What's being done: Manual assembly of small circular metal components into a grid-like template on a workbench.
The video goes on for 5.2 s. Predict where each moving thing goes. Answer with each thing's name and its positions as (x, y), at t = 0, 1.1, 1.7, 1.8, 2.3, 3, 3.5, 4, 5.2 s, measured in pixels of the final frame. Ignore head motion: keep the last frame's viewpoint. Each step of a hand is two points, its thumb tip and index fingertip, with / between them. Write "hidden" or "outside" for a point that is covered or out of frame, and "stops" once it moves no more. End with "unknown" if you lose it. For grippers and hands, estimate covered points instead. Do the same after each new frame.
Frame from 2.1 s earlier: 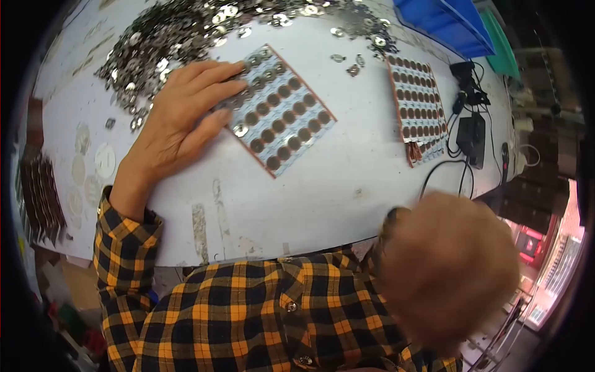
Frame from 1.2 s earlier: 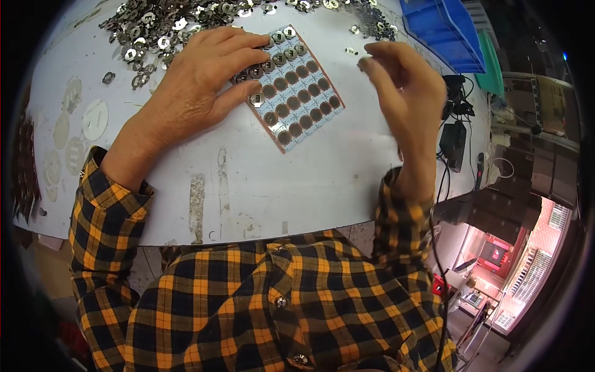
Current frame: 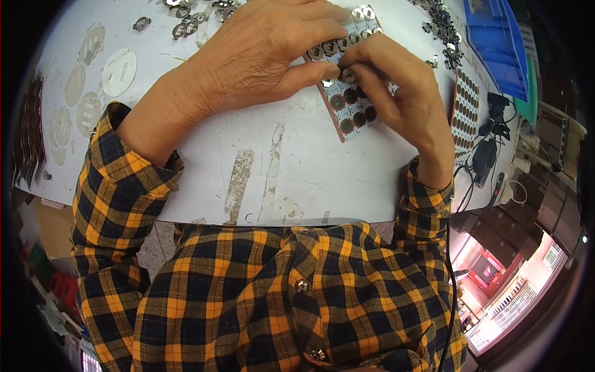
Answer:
small round metal clip: (347, 73) (337, 72) (333, 73) (333, 72) (338, 77) stops
small round metal clip: (430, 64) (430, 64) (430, 64) (430, 64) (426, 65) (392, 50) (408, 46) (356, 76) (352, 72)
left hand: (323, 63)/(344, 23) (316, 87)/(339, 27) (305, 85)/(344, 27) (298, 87)/(338, 27) (304, 94)/(342, 36) (304, 102)/(341, 39) (303, 96)/(343, 34) (325, 101)/(342, 30) (311, 99)/(348, 36)
right hand: (359, 65)/(350, 57) (348, 72)/(344, 59) (342, 77)/(339, 68) (337, 76)/(337, 68) (432, 66)/(435, 60) (416, 61)/(418, 53) (405, 46)/(403, 42) (366, 78)/(359, 65) (415, 68)/(415, 50)

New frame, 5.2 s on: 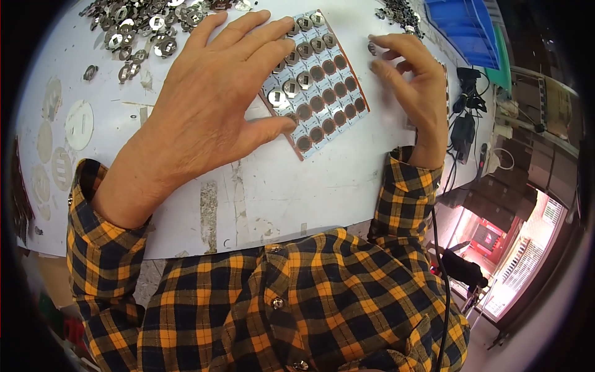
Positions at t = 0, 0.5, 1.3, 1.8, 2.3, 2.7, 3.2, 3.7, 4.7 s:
light blue circuit board with round pads: (308, 83) (308, 82) (306, 82) (306, 78) (304, 82) (304, 86) (300, 95) (284, 95) (299, 89)
small round metal clip: (373, 49) (329, 65) (315, 73) (280, 74) stops
small round metal clip: hidden hidden (394, 47) (390, 43) (364, 55) (367, 61) (316, 87) (316, 77) (320, 80)
left hand: (270, 113)/(297, 41) (269, 114)/(298, 41) (270, 120)/(288, 42) (268, 118)/(282, 43) (271, 96)/(294, 39) (266, 101)/(299, 48) (278, 101)/(299, 65) (295, 126)/(317, 56) (279, 155)/(301, 47)
right hand: (376, 59)/(373, 41) (339, 68)/(333, 54) (323, 81)/(316, 68) (399, 51)/(393, 38) (379, 50)/(376, 39) (369, 61)/(374, 61) (331, 78)/(321, 77) (333, 75)/(328, 65) (323, 85)/(321, 75)

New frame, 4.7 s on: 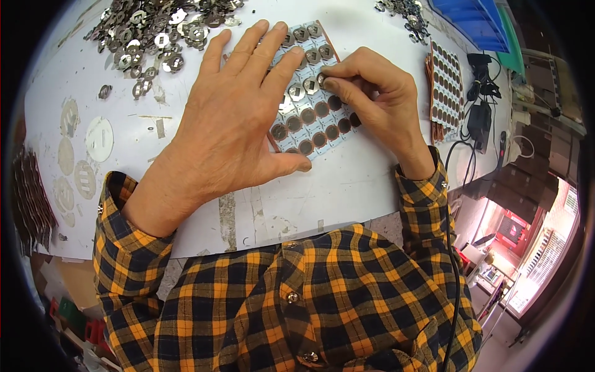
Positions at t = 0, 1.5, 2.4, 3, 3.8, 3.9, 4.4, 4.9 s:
light blue circuit board with round pads: (304, 91) (274, 89) (278, 87) (277, 87) (282, 83) (280, 82) (276, 86) (272, 88)
small round metal clip: (324, 80) (294, 71) stops
small round metal clip: hidden (340, 68) (310, 67) stops
small round metal clip: hidden hidden (372, 24) (372, 24) (360, 46) (358, 45) (372, 51) (370, 52)
left hand: (292, 156)/(300, 50) (268, 144)/(269, 43) (270, 150)/(286, 57) (269, 152)/(283, 57) (277, 151)/(284, 54) (276, 152)/(285, 55) (256, 150)/(283, 60) (245, 146)/(276, 61)
right hand: (329, 85)/(326, 75) (355, 60)/(339, 44) (320, 68)/(315, 55) (322, 74)/(310, 60) (369, 55)/(360, 43) (367, 54)/(360, 43) (375, 58)/(372, 51) (375, 52)/(360, 37)

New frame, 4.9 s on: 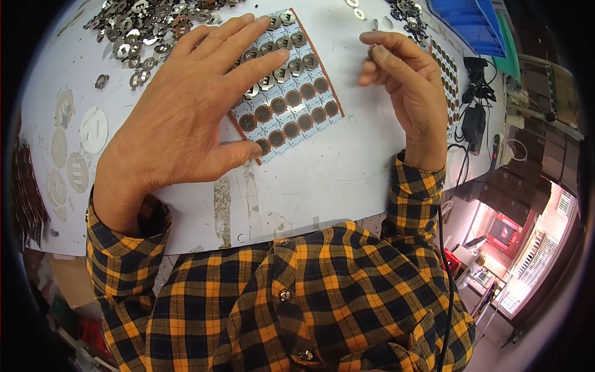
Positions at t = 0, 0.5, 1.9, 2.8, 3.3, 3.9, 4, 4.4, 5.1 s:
light blue circuit board with round pads: (276, 81) (268, 82) (273, 81) (276, 80) (274, 79) (257, 89) (257, 89) (272, 82) (278, 81)
small round metal clip: (374, 51) (266, 112) (247, 123) stops
small round metal clip: (375, 24) (375, 24) (375, 24) (351, 28) (289, 98) (282, 84) (276, 79) (269, 111) (276, 111)
left hand: (245, 138)/(281, 54) (240, 111)/(288, 45) (216, 99)/(273, 59) (217, 97)/(274, 58) (242, 98)/(281, 50) (275, 91)/(262, 89) (272, 88)/(258, 85) (242, 97)/(266, 41) (245, 98)/(270, 43)
right hand: (378, 51)/(363, 37) (284, 108)/(277, 97) (268, 113)/(262, 107) (360, 31)/(359, 23) (302, 100)/(298, 98) (298, 76)/(290, 78) (290, 77)/(286, 69) (284, 107)/(276, 102) (286, 109)/(282, 100)

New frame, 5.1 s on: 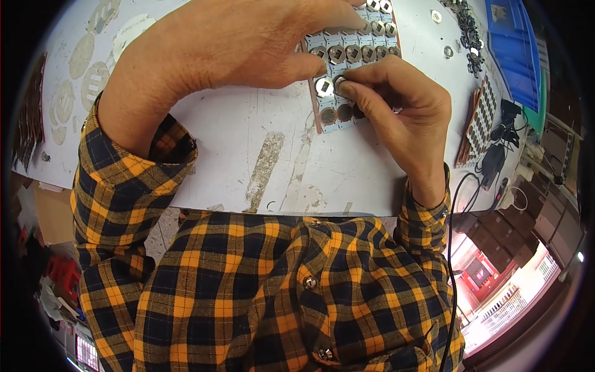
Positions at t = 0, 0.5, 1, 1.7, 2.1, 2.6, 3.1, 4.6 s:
small round metal clip: (448, 52) (448, 52) (410, 38) (412, 53) (393, 70) (383, 77) (352, 82) (350, 84)
left hand: (317, 60)/(360, 18) (282, 51)/(359, 20) (291, 52)/(355, 18) (290, 49)/(355, 20) (332, 74)/(398, 31) (331, 76)/(396, 29) (322, 73)/(387, 23) (343, 66)/(411, 38)
right hand: (349, 87)/(348, 77) (338, 86)/(339, 82) (413, 47)/(410, 40) (420, 50)/(404, 31) (404, 67)/(386, 54) (390, 80)/(387, 70) (366, 82)/(360, 75) (363, 87)/(363, 78)

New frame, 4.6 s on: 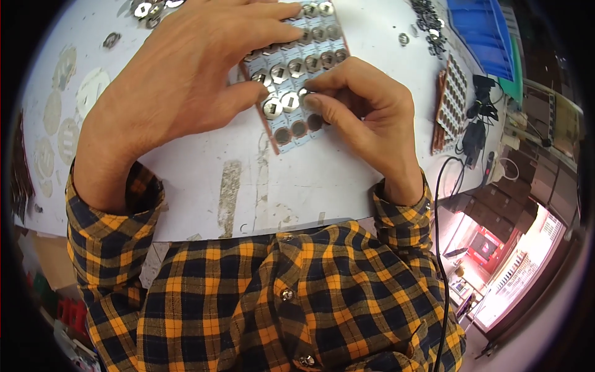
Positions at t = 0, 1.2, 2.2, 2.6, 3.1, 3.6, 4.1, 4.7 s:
light blue circuit board with round pads: (301, 71) (301, 71) (305, 70) (306, 70) (313, 71) (310, 71) stops
small round metal clip: (403, 39) (325, 88) stops
small round metal clip: hidden hidden (394, 55) (387, 59) (389, 76) (351, 82) (345, 85) (341, 85)
left hand: (293, 81)/(354, 40) (284, 96)/(335, 38) unknown
right hand: (322, 95)/(321, 86) (335, 88)/(335, 80) (424, 43)/(419, 31) (398, 59)/(398, 49) (396, 71)/(397, 59) (356, 86)/(348, 72) (352, 84)/(346, 73) (349, 87)/(346, 78)

